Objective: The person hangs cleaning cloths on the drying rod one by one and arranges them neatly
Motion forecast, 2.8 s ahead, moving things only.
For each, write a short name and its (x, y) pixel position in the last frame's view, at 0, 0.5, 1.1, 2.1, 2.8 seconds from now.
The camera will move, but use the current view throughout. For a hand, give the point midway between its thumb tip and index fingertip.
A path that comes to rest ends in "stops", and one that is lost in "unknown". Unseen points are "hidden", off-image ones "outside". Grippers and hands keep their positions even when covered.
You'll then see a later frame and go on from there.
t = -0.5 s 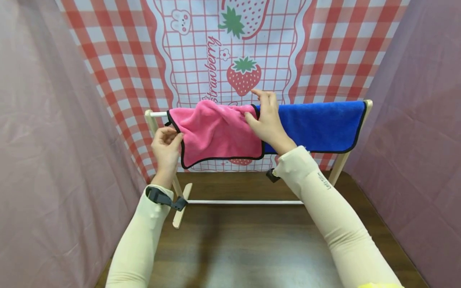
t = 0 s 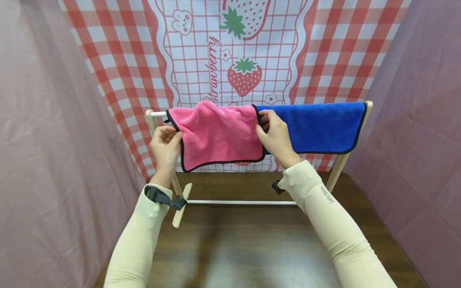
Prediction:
pink cloth with black trim: (218, 135) (213, 136) (203, 133) (200, 132) hidden
left hand: (183, 131) (177, 120) (160, 109) (153, 111) unknown
right hand: (262, 119) (259, 117) (254, 111) (258, 115) unknown

